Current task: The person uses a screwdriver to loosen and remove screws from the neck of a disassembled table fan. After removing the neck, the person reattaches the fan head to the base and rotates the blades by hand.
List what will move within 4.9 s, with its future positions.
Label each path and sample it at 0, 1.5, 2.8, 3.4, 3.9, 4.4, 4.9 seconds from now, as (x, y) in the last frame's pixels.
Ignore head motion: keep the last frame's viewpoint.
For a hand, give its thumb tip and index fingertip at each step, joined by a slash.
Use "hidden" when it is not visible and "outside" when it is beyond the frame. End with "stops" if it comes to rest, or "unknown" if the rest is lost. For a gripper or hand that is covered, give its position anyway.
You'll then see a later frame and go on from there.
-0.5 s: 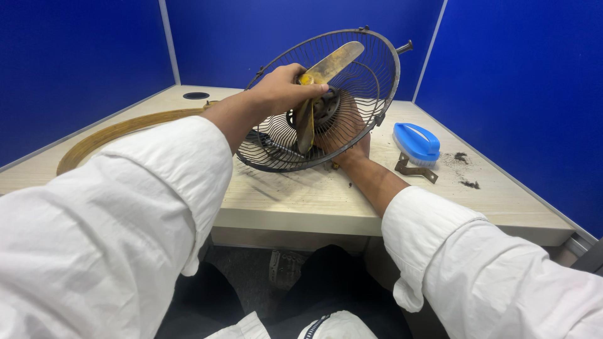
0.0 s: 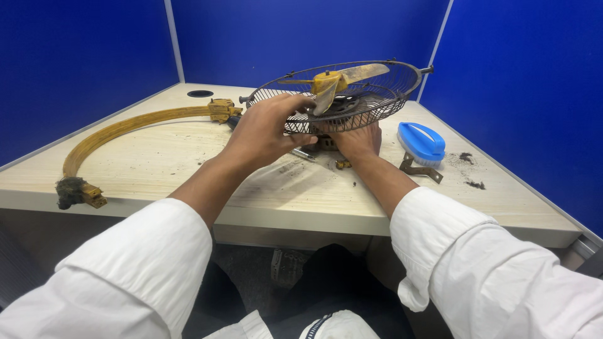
fan head with wire cage, blades and motor: (337, 102) (301, 67) (302, 66) (301, 83) (301, 92) (309, 89) (321, 92)
left hand: (318, 145)/(314, 105) (226, 7)/(222, 16) (256, 98)/(219, 64) (255, 114)/(232, 95) (236, 111)/(223, 103) (257, 119)/(239, 77) (268, 119)/(250, 69)
right hand: (310, 123)/(339, 106) (315, 117)/(326, 104) (306, 93)/(328, 85) (309, 136)/(331, 115) (317, 145)/(333, 119) (347, 122)/(350, 112) (316, 132)/(348, 120)

